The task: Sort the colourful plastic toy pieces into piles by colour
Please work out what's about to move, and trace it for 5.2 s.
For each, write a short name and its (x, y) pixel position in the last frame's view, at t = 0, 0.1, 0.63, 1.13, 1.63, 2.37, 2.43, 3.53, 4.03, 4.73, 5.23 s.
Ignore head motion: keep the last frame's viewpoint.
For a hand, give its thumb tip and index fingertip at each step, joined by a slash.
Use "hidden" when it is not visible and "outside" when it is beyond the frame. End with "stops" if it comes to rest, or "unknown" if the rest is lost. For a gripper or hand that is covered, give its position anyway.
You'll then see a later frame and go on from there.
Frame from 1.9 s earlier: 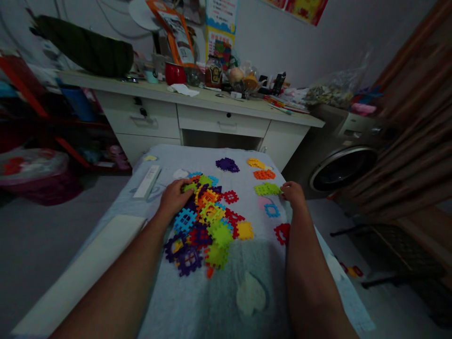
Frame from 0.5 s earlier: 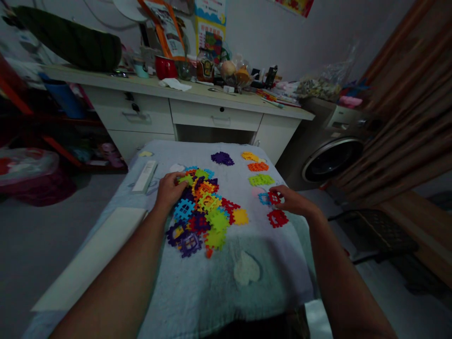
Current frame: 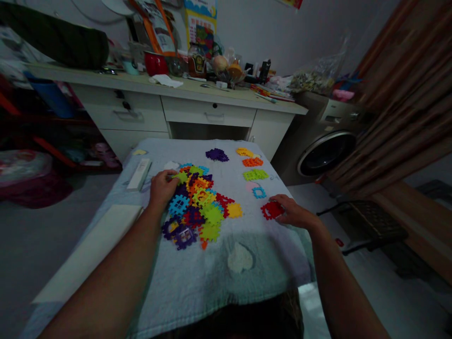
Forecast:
yellow square tile: (234, 210) (234, 210) (234, 210) (238, 205) (234, 204) (234, 201) (237, 201) hidden (248, 152) (247, 151) (243, 150)
right hand: (279, 218)/(269, 201) (277, 219)/(268, 202) (246, 218)/(240, 203) (244, 211)/(238, 207) (242, 203)/(237, 207) (237, 205)/(232, 206) (241, 203)/(235, 202) unknown

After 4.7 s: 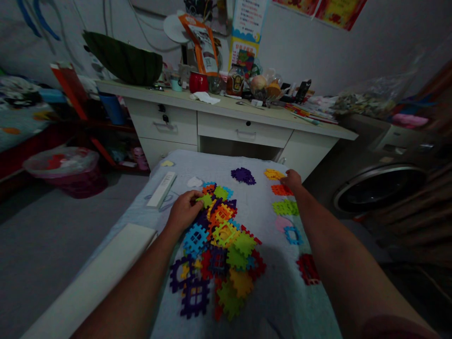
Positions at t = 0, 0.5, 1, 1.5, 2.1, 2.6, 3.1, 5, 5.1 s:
orange lattice tile: (221, 215) (221, 215) (221, 215) (225, 215) (229, 212) (279, 188) hidden (286, 192) (286, 192)
left hand: (201, 202)/(203, 198) (202, 203)/(204, 198) (201, 202)/(203, 197) (202, 202)/(204, 197) (202, 202)/(204, 197) (202, 202)/(203, 197) (202, 202)/(203, 196) (215, 211)/(208, 190) (215, 211)/(208, 190)
right hand: (283, 180)/(285, 174) (264, 199)/(261, 193) (228, 215)/(227, 210) (234, 222)/(225, 203) (237, 213)/(230, 209) (282, 189)/(285, 186) unknown

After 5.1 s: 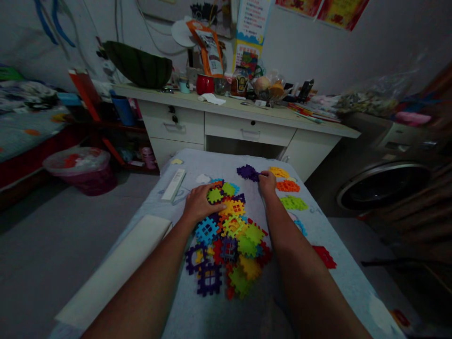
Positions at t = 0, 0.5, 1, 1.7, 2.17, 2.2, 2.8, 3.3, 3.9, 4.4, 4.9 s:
lime green solid tile: (229, 189) (229, 189) (229, 189) (254, 179) (288, 200) (289, 201) (294, 201) stops
yellow window tile: (236, 208) (236, 208) (236, 208) (236, 208) (236, 208) (236, 208) (236, 208) (237, 209) (238, 211) (252, 209) (265, 205)
left hand: (224, 205)/(216, 186) (223, 206)/(216, 188) (219, 199)/(215, 189) stops
right hand: (262, 177)/(261, 173) (257, 181)/(254, 177) (228, 195)/(228, 185) (258, 177)/(255, 174) (295, 196)/(291, 194) (295, 197)/(291, 195) (263, 196)/(260, 193) (241, 215)/(233, 203) (240, 217)/(235, 206) (252, 204)/(249, 201) (264, 199)/(260, 196)

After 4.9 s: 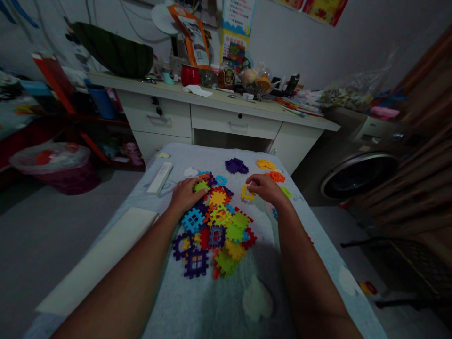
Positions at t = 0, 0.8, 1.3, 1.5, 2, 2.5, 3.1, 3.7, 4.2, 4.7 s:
yellow window tile: (248, 192) (268, 164) (268, 163) (268, 163) (263, 162) stops
purple openwork tile: (229, 194) (229, 194) (229, 194) (229, 194) (229, 194) (227, 188) (237, 177) (233, 162) (229, 161) (229, 161)
right hand: (249, 188)/(246, 186) (274, 165)/(277, 162) (276, 161)/(278, 159) (273, 162)/(276, 160) (264, 160)/(264, 157) (229, 196)/(226, 187) (241, 176)/(242, 173) (241, 164)/(244, 160) (229, 167)/(227, 165) (214, 184)/(210, 173)

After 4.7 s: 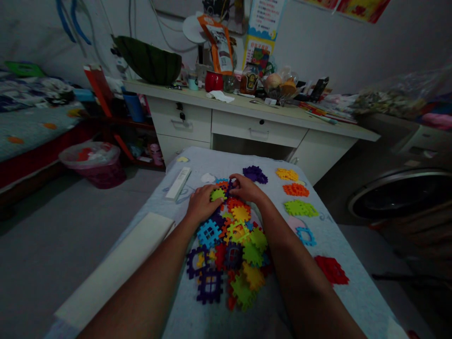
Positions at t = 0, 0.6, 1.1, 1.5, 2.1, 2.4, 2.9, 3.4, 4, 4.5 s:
purple plastic tile: (232, 186) (254, 175) stops
light blue openwork tile: (238, 190) (238, 190) (238, 190) (238, 190) (239, 188) (241, 189) (226, 183) (231, 187) (307, 225) (309, 234)
light blue plastic tile: (222, 181) (222, 181) (222, 181) (222, 181) (222, 181) (222, 181) (222, 183) (230, 189) (308, 229) (309, 237)
lime green round gear piece: (218, 195) (218, 195) (218, 195) (218, 195) (222, 200) (223, 201) (223, 205) (224, 211) stops
right hand: (231, 193)/(228, 181) (257, 172)/(259, 172) (255, 173)/(258, 172) (251, 177)/(251, 174) (242, 193)/(239, 185) (244, 186)/(244, 185) (230, 181)/(232, 185) (235, 184)/(238, 188) (311, 218)/(309, 215) (320, 229)/(316, 229)

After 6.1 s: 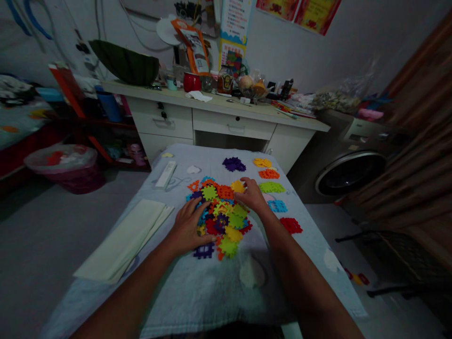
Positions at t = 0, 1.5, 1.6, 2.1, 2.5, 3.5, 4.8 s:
yellow round gear piece: (238, 186) hidden (264, 162) stops
lime green frame tile: (223, 209) (223, 209) (223, 209) (223, 209) (223, 208) (275, 185) (274, 187)
lime green square tile: (241, 211) (241, 211) (241, 211) (241, 211) (241, 211) (241, 211) (249, 204)
left hand: (215, 237)/(210, 203) (203, 212)/(205, 204) (203, 211)/(205, 204) (200, 204)/(201, 208) (195, 201)/(196, 205) (203, 209)/(200, 201) (203, 210)/(200, 199)

